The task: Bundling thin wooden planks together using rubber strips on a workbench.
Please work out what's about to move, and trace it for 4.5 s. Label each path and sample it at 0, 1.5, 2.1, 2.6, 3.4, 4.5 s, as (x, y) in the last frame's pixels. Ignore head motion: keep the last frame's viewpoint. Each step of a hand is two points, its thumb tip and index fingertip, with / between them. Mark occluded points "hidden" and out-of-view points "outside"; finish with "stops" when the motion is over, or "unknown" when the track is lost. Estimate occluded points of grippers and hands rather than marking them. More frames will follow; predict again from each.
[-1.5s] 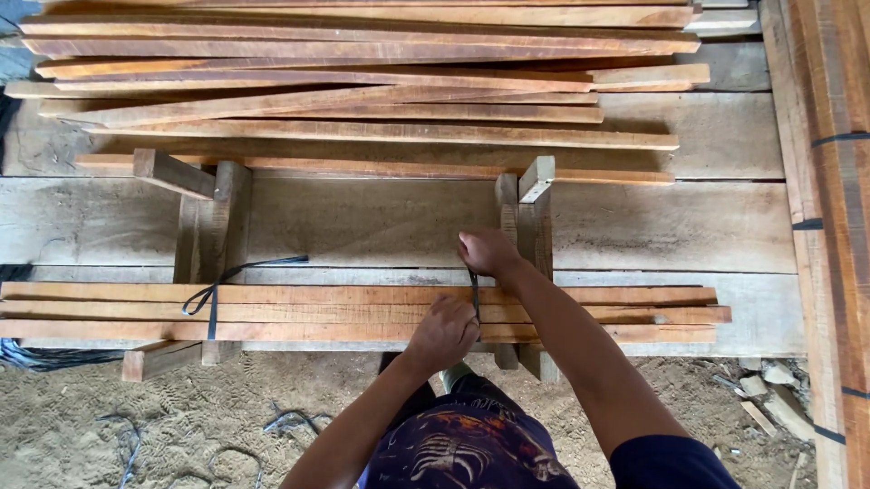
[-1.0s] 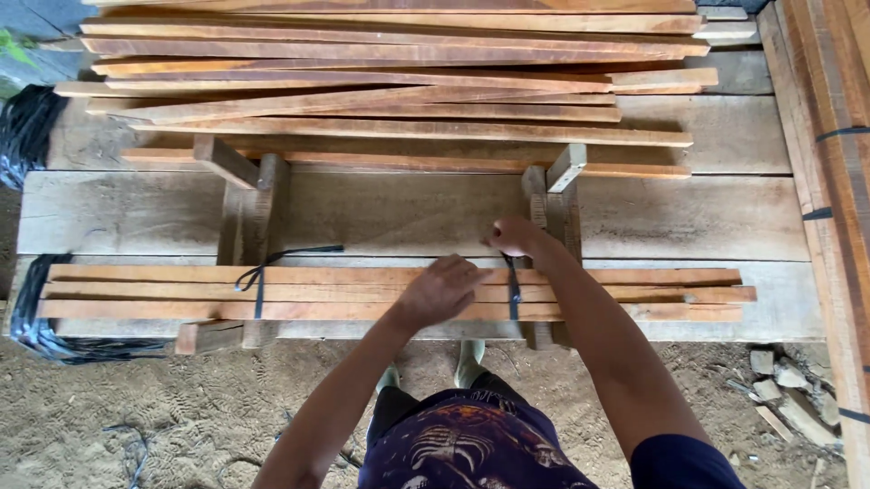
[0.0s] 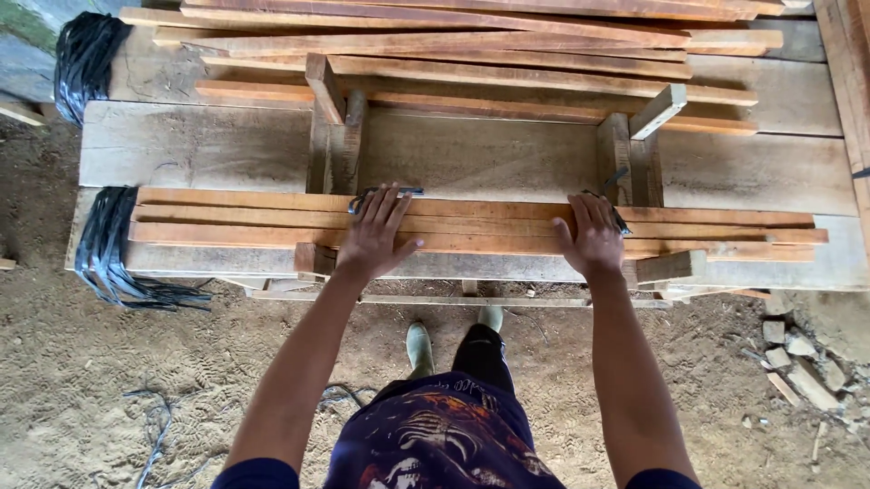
tied bundle of thin wooden planks: (473, 227) (479, 210) (479, 204) (466, 207) (476, 209) (466, 213)
left hand: (422, 243)/(408, 195) (428, 211)/(408, 197) (419, 229)/(407, 179) (439, 226)/(429, 184) (440, 230)/(427, 187) (632, 238)/(604, 187)
right hand: (554, 218)/(571, 197) (554, 190)/(562, 192) (531, 218)/(551, 178) (500, 228)/(506, 187) (500, 226)/(502, 181) (658, 234)/(678, 189)

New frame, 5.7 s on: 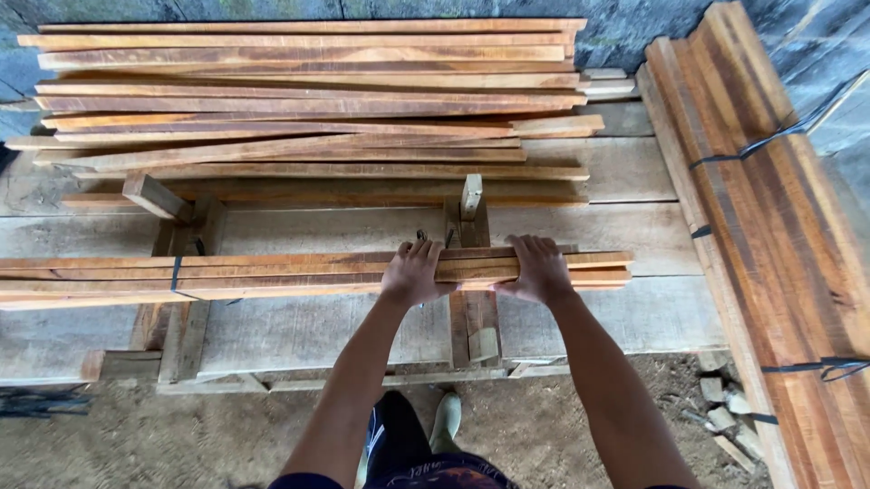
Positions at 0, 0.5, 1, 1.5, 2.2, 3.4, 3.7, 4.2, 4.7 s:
tied bundle of thin wooden planks: (299, 276) (313, 276) (318, 273) (326, 271) (320, 252) (332, 254) (335, 255) (338, 253) (339, 246)
left hand: (454, 289)/(438, 248) (432, 296)/(449, 253) (286, 292)/(298, 248) (269, 293)/(248, 256) (269, 240)/(265, 221) (261, 269)/(268, 237) (257, 264)/(272, 238) (251, 280)/(274, 232) (245, 275)/(274, 233)
right hand: (501, 286)/(507, 239) (499, 297)/(513, 252) (387, 303)/(409, 233) (362, 287)/(380, 253) (354, 252)/(369, 217) (412, 264)/(398, 235) (419, 261)/(399, 231) (433, 268)/(410, 223) (432, 269)/(420, 235)

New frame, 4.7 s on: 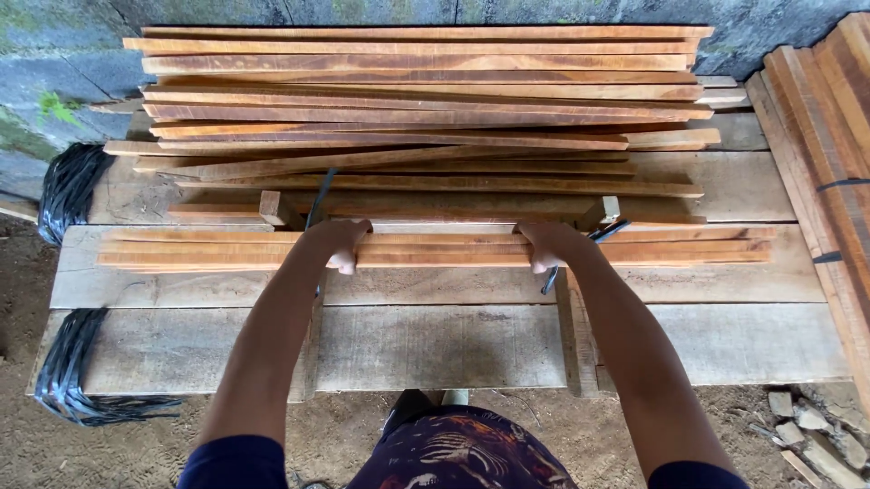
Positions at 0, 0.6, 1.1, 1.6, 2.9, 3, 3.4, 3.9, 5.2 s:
tied bundle of thin wooden planks: (438, 249) (438, 245) (439, 244) (437, 245) (447, 239) (450, 240) (439, 239) (441, 237) (459, 256)
left hand: (344, 277)/(366, 232) (358, 268)/(367, 217) (382, 262)/(385, 213) (292, 263)/(283, 227) (156, 233)/(180, 218) (158, 235)/(180, 222) (148, 230)/(171, 218) (154, 225)/(169, 220) (350, 286)/(342, 254)
right hand: (538, 275)/(520, 238) (540, 272)/(523, 235) (477, 268)/(494, 219) (328, 287)/(339, 222) (274, 262)/(264, 222) (273, 260)/(265, 223) (271, 258)/(264, 225) (271, 254)/(263, 220) (398, 288)/(374, 245)

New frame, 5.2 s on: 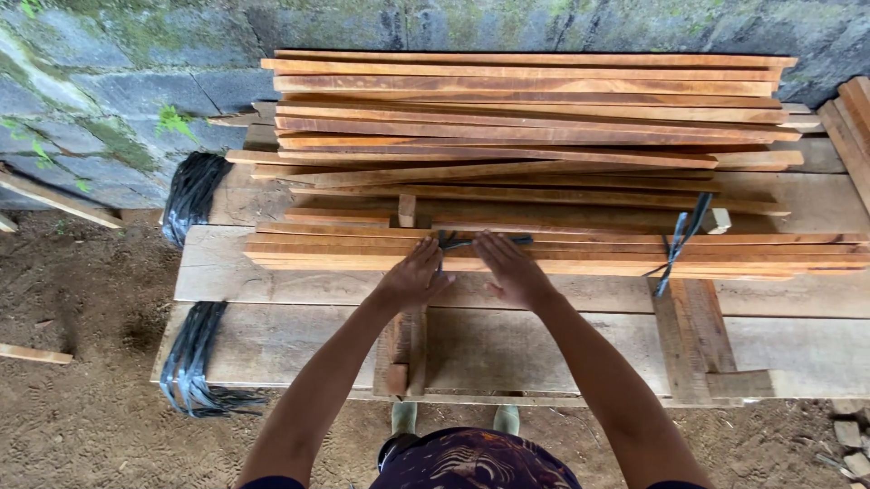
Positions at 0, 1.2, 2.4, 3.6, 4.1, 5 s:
tied bundle of thin wooden planks: (557, 255) (550, 249) (537, 285) (542, 291) (544, 294) (540, 288)
left hand: (451, 281)/(440, 251) (523, 268)/(522, 225) (509, 306)/(491, 269) (522, 313)/(498, 276) (522, 313)/(497, 276) (513, 299)/(505, 258)
right hand: (489, 287)/(473, 243) (589, 266)/(603, 232) (587, 307)/(593, 272) (591, 318)/(597, 281) (593, 318)/(598, 282) (587, 309)/(593, 261)

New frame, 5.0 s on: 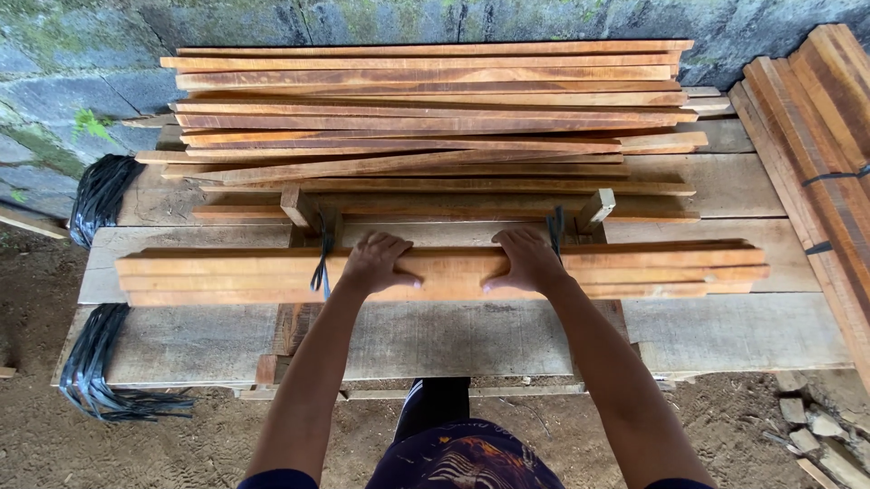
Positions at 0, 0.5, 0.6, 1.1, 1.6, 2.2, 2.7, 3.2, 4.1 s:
tied bundle of thin wooden planks: (443, 272) (441, 252) (444, 255) (443, 246) (436, 247) (438, 247) (436, 245) (443, 247) (465, 255)
left hand: (418, 284)/(411, 243) (408, 256)/(392, 227) (408, 258)/(393, 232) (405, 248)/(394, 227) (436, 245)/(435, 217) (385, 245)/(377, 222) (382, 239)/(375, 217) (402, 254)/(375, 220) (409, 259)/(370, 280)
right hand: (487, 290)/(494, 242) (484, 256)/(503, 224) (483, 255)/(506, 228) (489, 241)/(506, 219) (440, 241)/(442, 221) (505, 245)/(511, 220) (485, 260)/(506, 218) (482, 261)/(506, 225) (478, 257)/(496, 249)

